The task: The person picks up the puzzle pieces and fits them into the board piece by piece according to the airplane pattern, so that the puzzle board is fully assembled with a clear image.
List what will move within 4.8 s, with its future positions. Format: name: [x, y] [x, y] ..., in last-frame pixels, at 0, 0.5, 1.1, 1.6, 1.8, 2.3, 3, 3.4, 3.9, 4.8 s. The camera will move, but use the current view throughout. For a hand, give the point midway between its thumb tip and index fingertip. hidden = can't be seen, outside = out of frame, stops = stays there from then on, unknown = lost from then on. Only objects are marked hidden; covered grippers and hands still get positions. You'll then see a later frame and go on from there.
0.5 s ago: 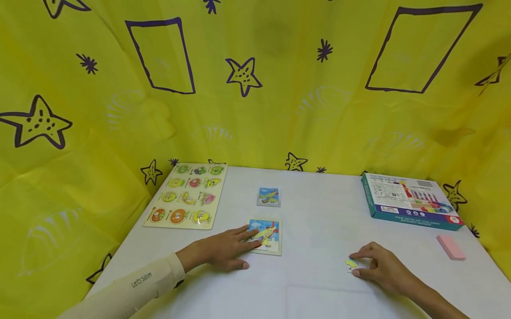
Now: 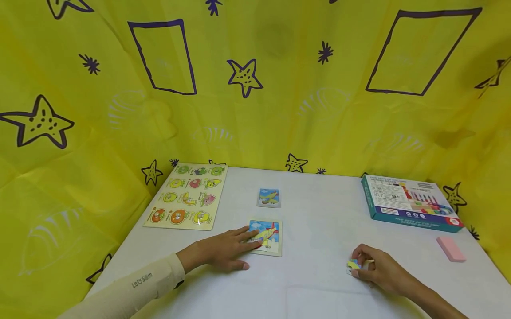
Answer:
small airplane jigsaw piece: [354, 265] [341, 265] [311, 253] [292, 245] [288, 244] [279, 243] [274, 243] [272, 245] [271, 246] hidden
right hand: [355, 269] [343, 268] [310, 256] [293, 246] [290, 245] [283, 243] [277, 244] stops

